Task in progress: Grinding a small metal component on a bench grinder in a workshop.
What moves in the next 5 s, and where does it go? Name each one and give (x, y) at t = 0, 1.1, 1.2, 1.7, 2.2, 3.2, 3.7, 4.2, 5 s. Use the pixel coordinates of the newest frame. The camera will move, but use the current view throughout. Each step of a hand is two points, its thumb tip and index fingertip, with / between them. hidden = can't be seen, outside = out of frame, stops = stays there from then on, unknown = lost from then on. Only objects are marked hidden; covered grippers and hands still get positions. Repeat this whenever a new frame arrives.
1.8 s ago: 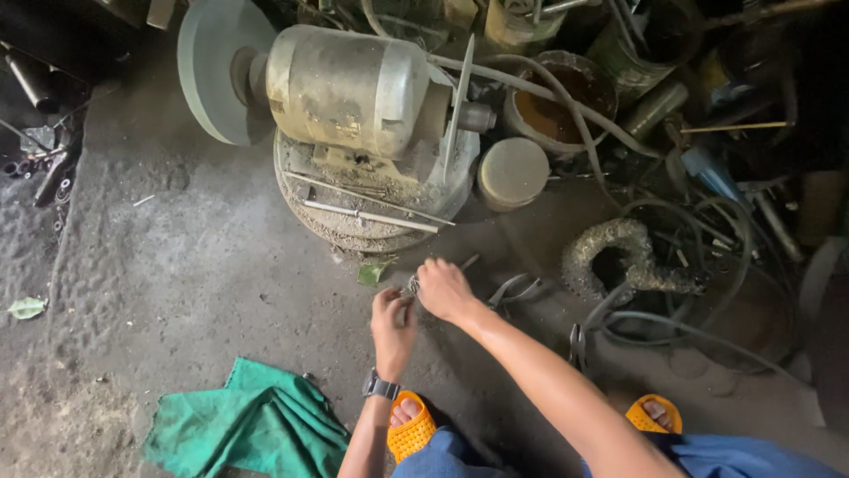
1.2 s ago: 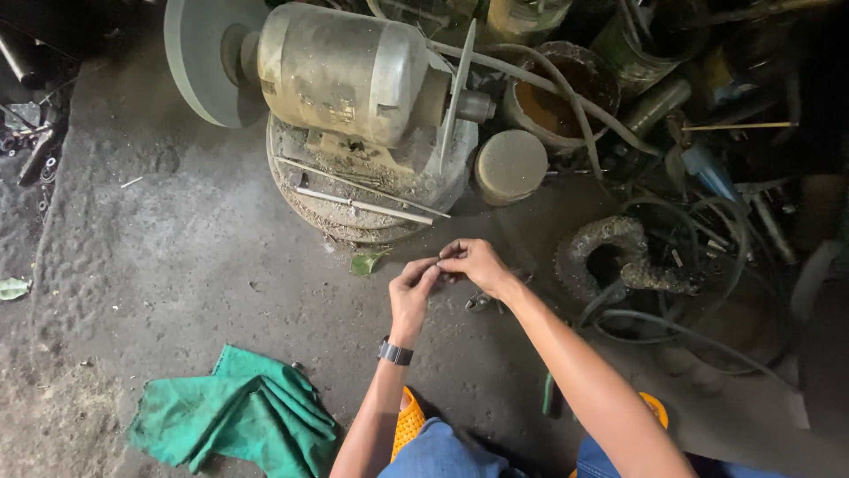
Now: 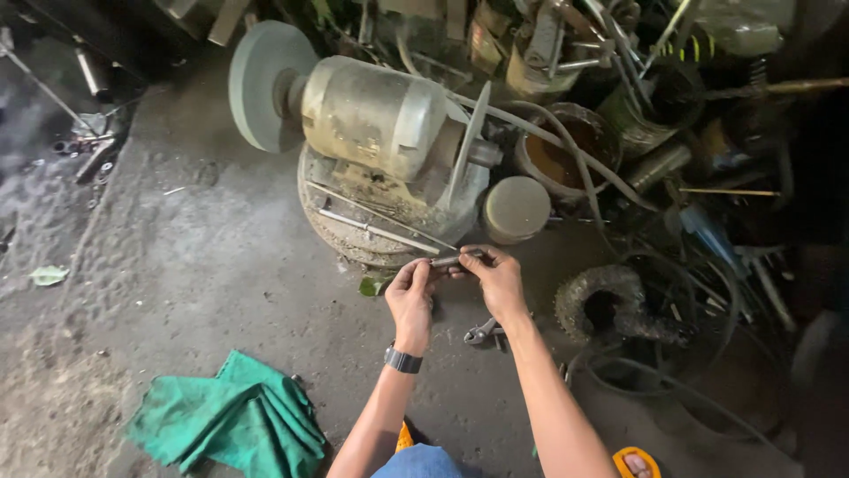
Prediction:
short dark metal rod: (448, 260) (455, 258) (458, 260) (493, 228) (492, 202) (490, 199) (490, 201) (468, 231) (464, 218)
left hand: (422, 264)/(429, 261) (422, 258)/(428, 254) (425, 260)/(430, 254) (477, 231)/(483, 221) (477, 202)/(486, 199) (476, 199)/(482, 197) (473, 202)/(480, 199) (465, 236)/(467, 227) (466, 233)/(464, 223)
right hand: (464, 256)/(461, 252) (460, 263)/(462, 251) (460, 265)/(461, 254) (490, 234)/(495, 222) (492, 202)/(491, 188) (492, 201)/(489, 187) (491, 203)/(490, 189) (481, 228)/(476, 218) (468, 213)/(465, 216)

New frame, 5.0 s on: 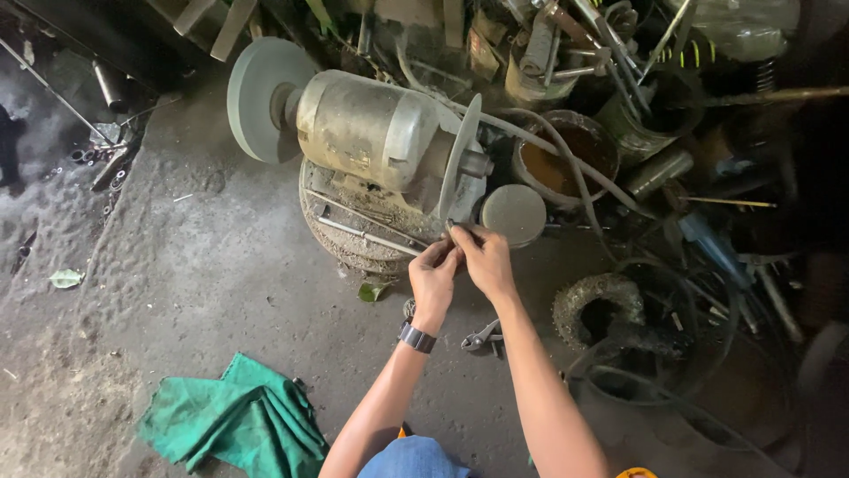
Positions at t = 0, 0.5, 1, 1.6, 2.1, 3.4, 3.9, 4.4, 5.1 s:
short dark metal rod: (454, 234) (454, 231) (451, 233) (452, 233) (451, 234) (451, 232) (452, 234) (452, 235) (457, 267)
left hand: (456, 249)/(455, 238) (456, 248)/(457, 239) (457, 249)/(454, 239) (455, 248)/(455, 240) (456, 249)/(454, 241) (453, 246)/(454, 239) (457, 248)/(453, 241) (454, 248)/(454, 244) (458, 283)/(453, 276)
right hand: (456, 230)/(454, 232) (454, 226)/(450, 226) (458, 227)/(451, 229) (454, 227)/(451, 226) (458, 227)/(451, 229) (454, 227)/(449, 228) (460, 226)/(453, 228) (454, 227)/(449, 226) (463, 254)/(462, 252)

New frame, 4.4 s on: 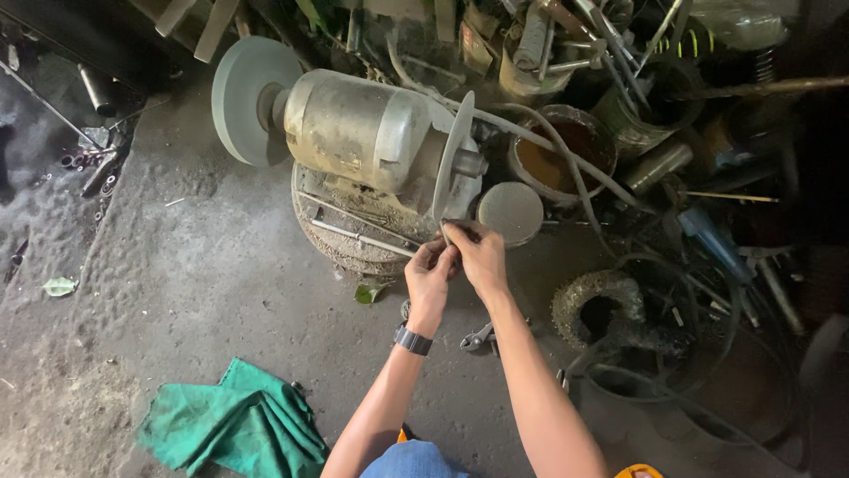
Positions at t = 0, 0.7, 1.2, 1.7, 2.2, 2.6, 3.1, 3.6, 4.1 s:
short dark metal rod: (447, 236) (451, 271) (445, 322) stops
round steel bearing: (407, 311) (407, 311) (407, 311) (421, 317) (422, 323) (422, 323) (422, 323) (422, 323) hidden
grey metal pliers: (479, 337) (479, 337) (479, 337) (479, 337) (479, 337) (479, 337) (482, 346) (479, 327) (475, 301)
small shiny metal component: hidden hidden hidden hidden (429, 287) (437, 288) (436, 293) (431, 292) (447, 293)
left hand: (450, 248)/(451, 243) (456, 283)/(451, 276) (448, 334)/(444, 316) (417, 327)/(415, 318) (427, 299)/(432, 291) (437, 303)/(441, 293) (433, 301)/(439, 301) (426, 295)/(434, 291) (442, 293)/(446, 283)
right hand: (450, 227)/(445, 226) (460, 254)/(458, 252) (470, 267)/(471, 264) (460, 294)/(459, 294) (443, 291)/(445, 291) (443, 294)/(449, 293) (510, 346)/(488, 326) (487, 339)/(509, 333) (477, 311)/(490, 300)

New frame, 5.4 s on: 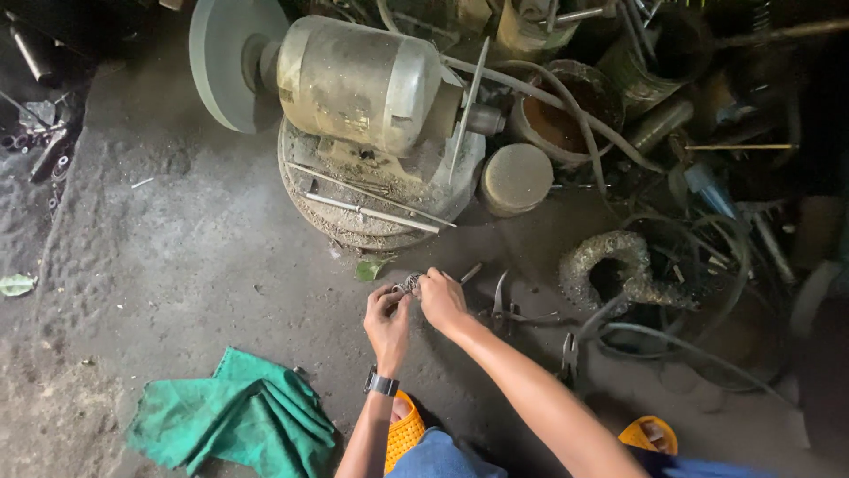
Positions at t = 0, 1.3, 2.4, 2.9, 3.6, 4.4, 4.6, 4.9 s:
short dark metal rod: (470, 275) (470, 275) hidden hidden (472, 273) (463, 258) (466, 258) (472, 251)
small shiny metal component: (399, 288) (393, 290) hidden (441, 269) hidden hidden hidden hidden
left hand: (406, 298)/(402, 294) (400, 297)/(397, 294) (417, 303)/(416, 291) (439, 276)/(439, 271) (418, 284)/(422, 282) (422, 249)/(427, 246) (424, 248)/(427, 246) (433, 248)/(433, 238)
right hand: (418, 289)/(423, 290) (424, 288)/(423, 284) (435, 269)/(438, 267) (445, 270)/(444, 278) (468, 269)/(469, 279) (441, 261)/(445, 246) (443, 260)/(446, 247) (453, 254)/(451, 239)

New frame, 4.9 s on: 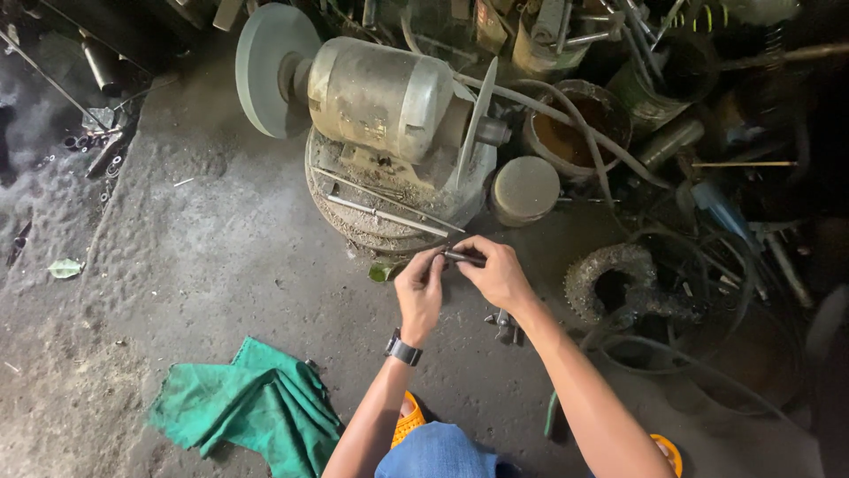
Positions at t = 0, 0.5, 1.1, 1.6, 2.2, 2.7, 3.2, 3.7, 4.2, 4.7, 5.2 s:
short dark metal rod: (464, 258) (504, 207) (489, 188) (489, 184) (487, 188) (481, 208) (468, 211) stops
left hand: (440, 258)/(441, 249) (488, 209)/(496, 199) (474, 191)/(483, 186) (473, 188)/(481, 189) (472, 191)/(480, 191) (472, 230)/(468, 222) (478, 226)/(474, 221) stops
right hand: (458, 264)/(458, 250) (498, 209)/(499, 193) (487, 189)/(489, 180) (487, 187)/(492, 176) (484, 190)/(487, 177) (480, 211)/(478, 201) (473, 202)/(467, 202) (469, 198)/(464, 194) (470, 201)/(467, 198) (466, 201)/(461, 199) (473, 198)/(465, 198)

